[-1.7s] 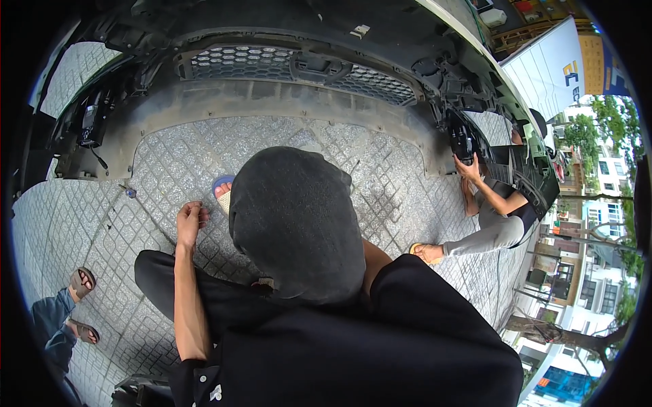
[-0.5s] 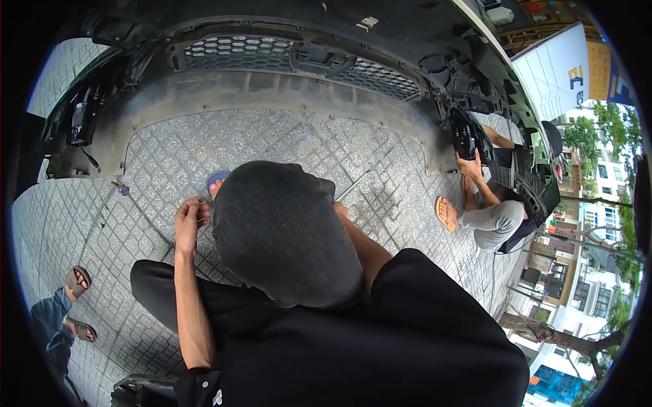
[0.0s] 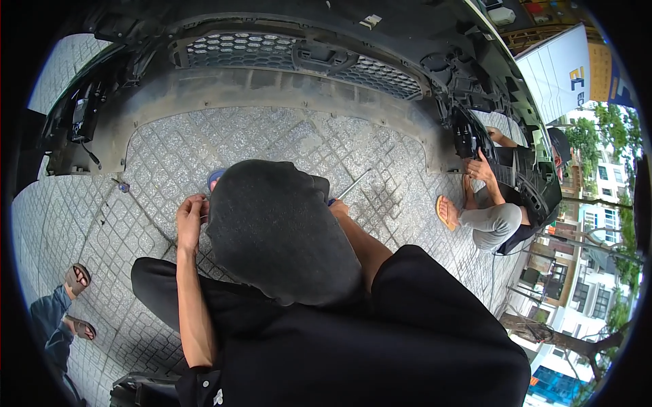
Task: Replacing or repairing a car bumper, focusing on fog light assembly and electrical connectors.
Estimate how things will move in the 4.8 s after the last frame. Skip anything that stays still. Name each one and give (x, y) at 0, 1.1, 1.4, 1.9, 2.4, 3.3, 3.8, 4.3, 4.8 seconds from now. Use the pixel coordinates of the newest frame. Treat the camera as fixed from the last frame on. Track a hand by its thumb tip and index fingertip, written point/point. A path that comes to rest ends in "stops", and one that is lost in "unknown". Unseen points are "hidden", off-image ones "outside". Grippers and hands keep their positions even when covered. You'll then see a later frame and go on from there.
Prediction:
blue-handled screwdriver: (346, 190) (349, 188) (348, 190) (349, 190) (364, 185) (367, 169) (376, 169) (388, 168) (388, 168)
left hand: (197, 198)/(205, 196) (201, 194)/(207, 194) (201, 193)/(207, 192) (186, 199)/(193, 193) (185, 192)/(193, 186) (307, 181)/(297, 156) (363, 132)/(360, 126) (394, 156)/(391, 153) (388, 189)/(391, 176)
right hand: (316, 208)/(329, 210) (315, 211)/(324, 217) (315, 209)/(326, 213) (318, 208)/(324, 210) (344, 218)/(350, 219) (387, 174)/(389, 170) (386, 153)/(386, 152) (409, 166)/(410, 169) (397, 146)/(395, 143)

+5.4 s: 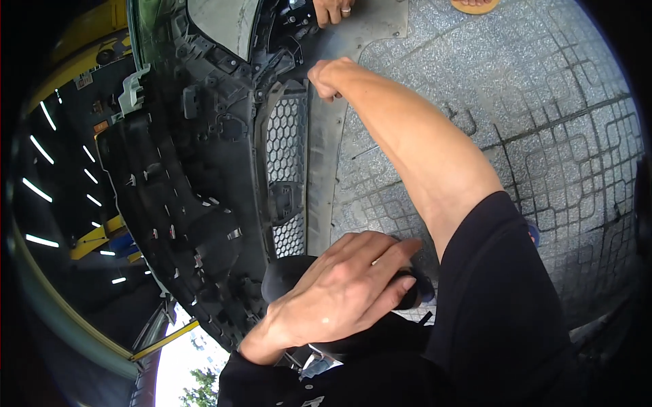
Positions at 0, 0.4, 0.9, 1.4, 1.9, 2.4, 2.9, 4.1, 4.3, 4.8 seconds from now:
left hand: (403, 286)/(404, 253) (419, 295)/(430, 265) (367, 294)/(389, 261) (397, 297)/(406, 248) (411, 289)/(423, 245) (395, 290)/(412, 249) (394, 292)/(408, 259) (420, 280)/(422, 241) (422, 276)/(423, 238) (418, 275)/(417, 237)
right hand: (330, 98)/(329, 93) (350, 76)/(343, 71) (366, 46)/(365, 38) (370, 61)/(375, 52) (378, 67)/(376, 62) (375, 75)/(378, 68) (365, 84)/(367, 77) (412, 81)/(412, 73) (411, 80)/(408, 70) (411, 81)/(413, 74)

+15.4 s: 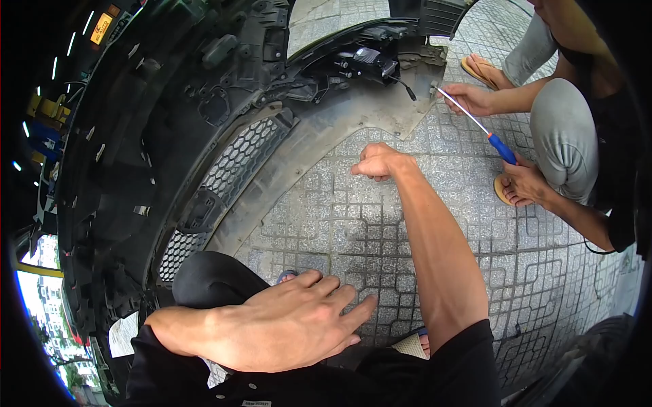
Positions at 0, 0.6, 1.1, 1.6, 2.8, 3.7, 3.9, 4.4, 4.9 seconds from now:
right hand: (354, 173)/(366, 173) (365, 174)/(372, 163) (373, 174)/(378, 164) (377, 171)/(379, 163) (379, 173)/(381, 165) stops

